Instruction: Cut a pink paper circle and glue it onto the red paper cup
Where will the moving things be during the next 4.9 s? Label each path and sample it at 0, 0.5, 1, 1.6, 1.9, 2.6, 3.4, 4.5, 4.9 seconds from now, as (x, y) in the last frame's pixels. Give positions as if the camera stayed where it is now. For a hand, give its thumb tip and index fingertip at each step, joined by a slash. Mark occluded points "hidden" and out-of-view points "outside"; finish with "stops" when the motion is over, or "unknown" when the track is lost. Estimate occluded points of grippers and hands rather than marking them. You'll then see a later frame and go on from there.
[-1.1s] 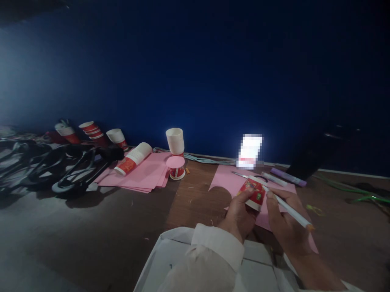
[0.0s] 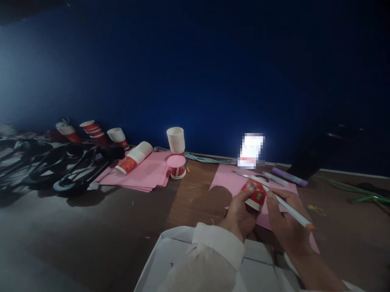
right hand: (271, 193)/(269, 189) (269, 193)/(269, 190) (270, 194)/(269, 190) (270, 194)/(269, 190) (269, 194)/(268, 190) (268, 195)/(268, 192) (267, 196)/(266, 194) stops

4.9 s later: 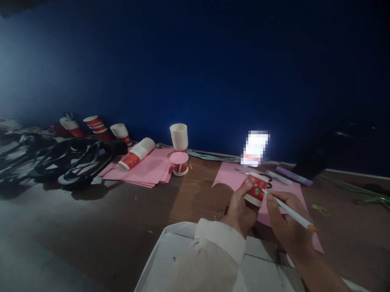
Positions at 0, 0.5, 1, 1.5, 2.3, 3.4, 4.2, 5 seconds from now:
white marker with orange end: (290, 211) (294, 213) (289, 212) (288, 211) (289, 211) (298, 213) (295, 209) (292, 211)

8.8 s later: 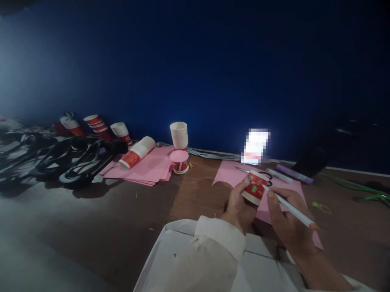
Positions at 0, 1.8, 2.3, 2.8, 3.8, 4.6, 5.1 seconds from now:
red patterned paper cup: (255, 188) (266, 185) (268, 183) (265, 181) (278, 202) (269, 193) (270, 193)
white marker with orange end: (292, 209) (280, 194) (282, 194) (313, 200) (297, 191) (294, 191) (292, 190)
left hand: (251, 181)/(251, 180) (273, 197)/(269, 192) (266, 195)/(265, 195) (265, 190)/(262, 189) (277, 204)/(278, 196) (269, 196)/(273, 189) (272, 199)/(274, 191)
right hand: (270, 193)/(270, 189) (264, 187)/(265, 178) (266, 184)/(268, 180) (303, 187)/(298, 178) (289, 178)/(281, 174) (289, 181)/(282, 176) (284, 181)/(277, 177)

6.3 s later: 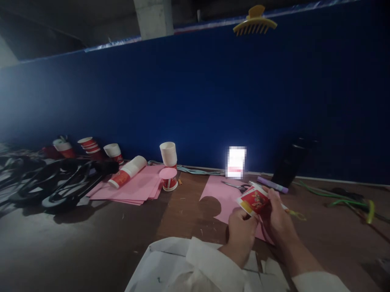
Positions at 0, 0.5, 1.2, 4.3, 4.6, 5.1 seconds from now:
red patterned paper cup: (254, 201) (256, 203) (256, 201) (237, 191) stops
white marker with orange end: (274, 200) (277, 201) (280, 202) (259, 209) (260, 209) (264, 209)
left hand: (260, 216)/(256, 220) (264, 225)/(264, 229) (263, 214)/(259, 215) (243, 201)/(240, 204) (243, 201)/(241, 203) (240, 200)/(240, 199)

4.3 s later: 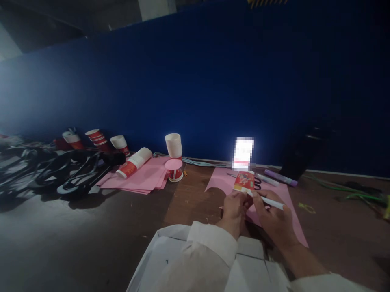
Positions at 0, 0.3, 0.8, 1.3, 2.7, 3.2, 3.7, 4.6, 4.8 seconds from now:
white marker with orange end: (267, 200) (269, 200) (272, 201) (273, 201) (273, 201) (273, 202) (274, 201) (277, 201) (278, 201)

